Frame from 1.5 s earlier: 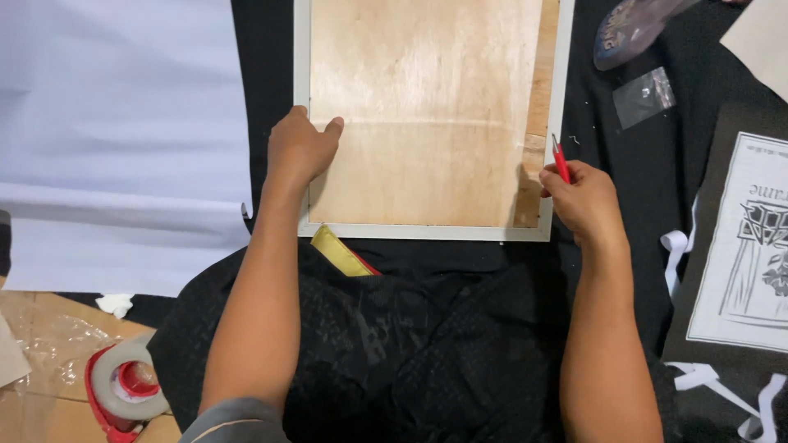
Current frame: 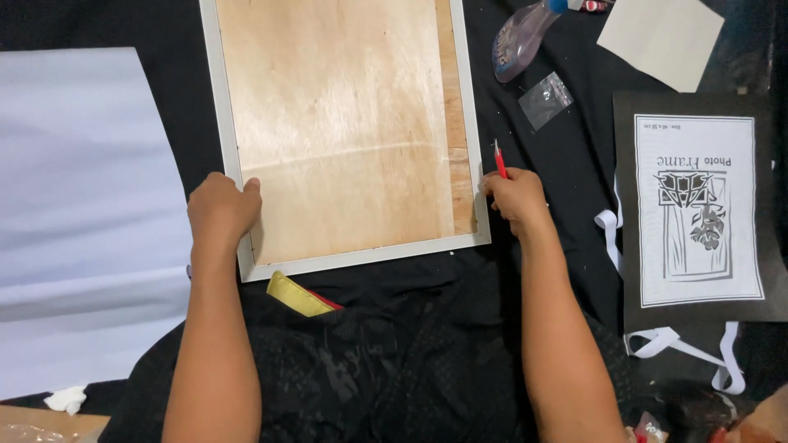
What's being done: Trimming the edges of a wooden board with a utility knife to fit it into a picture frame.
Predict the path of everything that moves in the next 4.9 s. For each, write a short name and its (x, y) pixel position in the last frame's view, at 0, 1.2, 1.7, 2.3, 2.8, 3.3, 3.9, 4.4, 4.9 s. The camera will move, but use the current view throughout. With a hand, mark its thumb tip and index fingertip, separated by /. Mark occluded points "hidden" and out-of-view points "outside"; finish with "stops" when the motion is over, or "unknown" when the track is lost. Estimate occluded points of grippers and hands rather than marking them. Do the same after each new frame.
white picture frame: (345, 113) (329, 120) (336, 119) (310, 137) (310, 137) (310, 137) (310, 137) (310, 137) (292, 94)
red utility knife: (500, 164) (487, 168) (491, 164) (461, 223) (500, 223) (492, 231) (491, 193) (474, 141) (470, 136)
left hand: (247, 184)/(224, 190) (249, 170)/(220, 162) (249, 164)/(208, 159) (381, 240)/(370, 178) (381, 244)/(385, 192) (377, 243)/(390, 189) (375, 229)/(395, 193) (263, 164)/(214, 150) (240, 167)/(215, 179)
right hand: (487, 188)/(486, 182) (477, 191)/(476, 180) (480, 189)/(477, 179) (462, 241)/(470, 222) (500, 238)/(509, 232) (487, 243)/(501, 241) (483, 206)/(490, 208) (464, 144)/(483, 149) (464, 146)/(480, 150)

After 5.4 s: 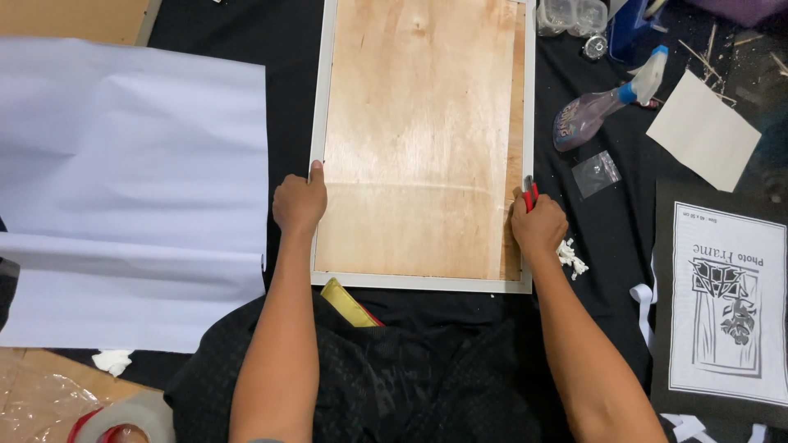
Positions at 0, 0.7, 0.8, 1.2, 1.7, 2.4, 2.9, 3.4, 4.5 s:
white picture frame: (425, 128) (425, 129) (425, 129) (423, 134) (421, 132) (431, 144) (436, 150) (441, 149) (433, 147)
red utility knife: (529, 197) (533, 199) (550, 203) (554, 224) (541, 270) stops
left hand: (316, 166)/(302, 187) (310, 172)/(317, 186) (310, 171)/(317, 186) (313, 164)/(320, 179) (312, 157)/(318, 172) (313, 161)/(318, 175) (449, 279)/(460, 214) (404, 246)/(403, 278) (330, 265)/(363, 248)
right hand: (522, 199)/(534, 209) (519, 197)/(533, 211) (536, 200)/(548, 212) (532, 218)/(553, 227) (543, 247)/(570, 247) (471, 265)/(460, 254) (464, 266)/(455, 255) (459, 279)/(459, 255) (432, 276)/(436, 252)

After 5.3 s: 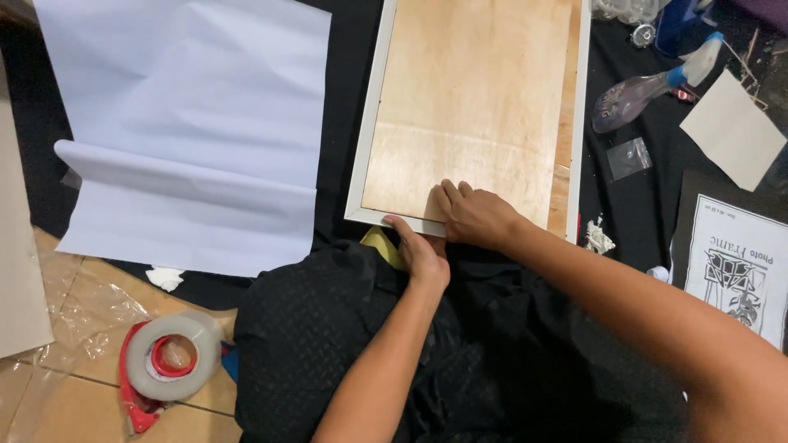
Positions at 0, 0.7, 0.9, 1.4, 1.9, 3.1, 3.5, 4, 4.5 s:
plywood backing board: (478, 92) (482, 90) (479, 87) (492, 81) (495, 84) (488, 86) (491, 88) (495, 112) (671, 105)
left hand: (385, 204)/(408, 210) (421, 216)/(422, 228) (415, 236)/(429, 232) (446, 207)/(450, 211) (459, 218)/(456, 217) (488, 255)/(485, 255) (477, 254)/(472, 257) (473, 255)/(470, 241) (477, 259)/(473, 228)
right hand: (452, 217)/(440, 190) (450, 223)/(440, 195) (439, 222)/(433, 194) (502, 233)/(525, 196) (514, 218)/(511, 192) (501, 226)/(497, 200) (505, 226)/(499, 199) (530, 247)/(520, 222) (752, 283)/(752, 271)

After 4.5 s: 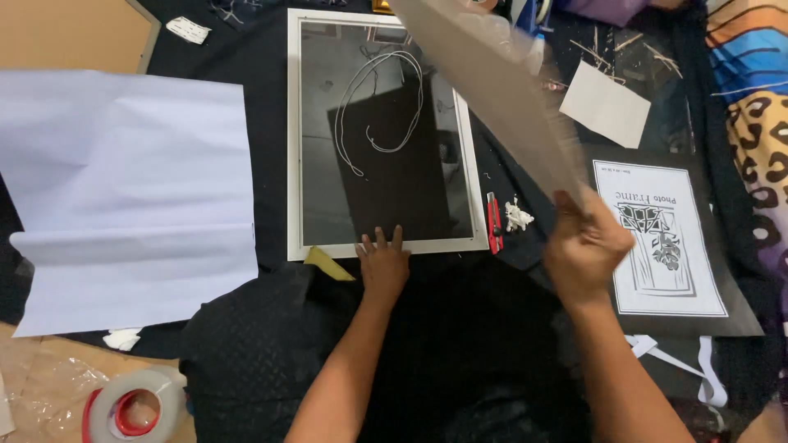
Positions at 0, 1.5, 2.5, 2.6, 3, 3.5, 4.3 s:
plywood backing board: (492, 86) (390, 153) (393, 137) (393, 134) (389, 123) (390, 119) (387, 114)
left hand: (408, 253)/(398, 228) (293, 148)/(287, 151) (313, 163)/(288, 172) (312, 168)/(296, 174) (310, 158)/(293, 163) (314, 159)/(301, 163) (313, 157)/(291, 153)
right hand: (562, 191)/(559, 182) (477, 192)/(491, 175) (475, 183)/(488, 169) (477, 182)/(486, 167) (463, 193)/(475, 175) (471, 187)/(482, 168) (454, 197)/(476, 174)

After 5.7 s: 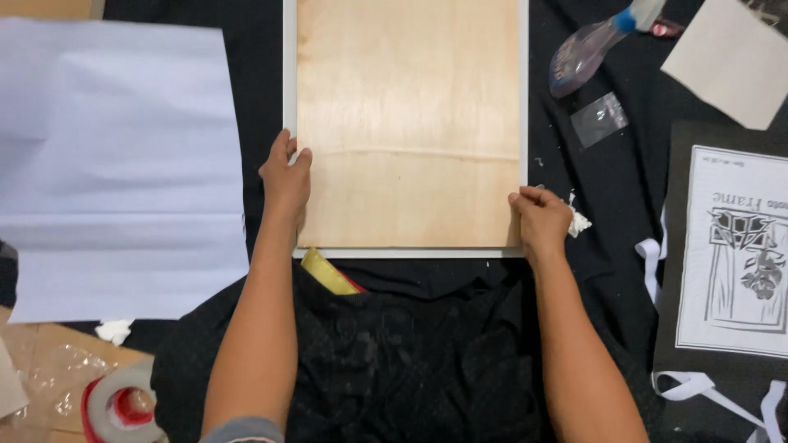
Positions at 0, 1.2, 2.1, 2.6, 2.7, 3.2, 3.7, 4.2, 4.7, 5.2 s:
plywood backing board: (409, 98) (411, 99) (407, 103) (402, 101) (403, 100) (403, 104) (419, 128) (772, 107) (433, 120) (326, 88)
left hand: (304, 154)/(281, 136) (310, 188)/(278, 198) (414, 284)/(409, 287) (411, 272)/(411, 268) (411, 270)/(410, 266) (409, 279)/(410, 288) (434, 272)/(418, 247) (425, 253)/(412, 226) (290, 200)/(313, 176) (295, 173)/(309, 164)
right hand: (511, 196)/(521, 189) (529, 205)/(519, 209) (532, 202)/(531, 211) (528, 207)/(528, 213) (528, 206)/(530, 214) (518, 212)/(518, 224) (555, 226)/(552, 232) (565, 292)/(523, 303) (475, 273)/(475, 275) (525, 237)/(537, 238)

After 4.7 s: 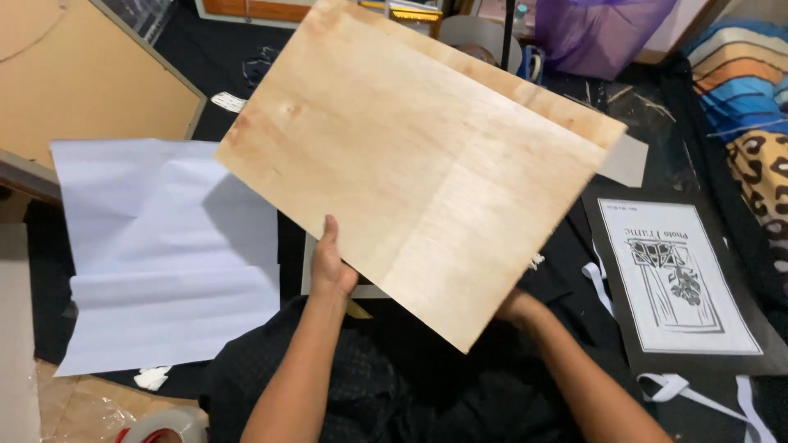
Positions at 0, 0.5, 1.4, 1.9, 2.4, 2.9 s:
plywood backing board: (419, 166) (346, 163) (402, 183) (382, 200) (385, 197) (384, 205)
large white-backed photo print: (170, 252) (170, 252) (170, 252) (172, 230) (176, 220) (153, 234)
left hand: (331, 216)/(343, 207) (325, 216)/(332, 215) (208, 350)/(200, 299) (204, 328)/(203, 330) (204, 255)/(201, 254) (178, 190)/(186, 190)
right hand: (462, 278)/(463, 286) (497, 264)/(507, 267) (487, 237)/(485, 228) (449, 280)/(451, 286) (450, 281)/(454, 291) (441, 281)/(454, 308)

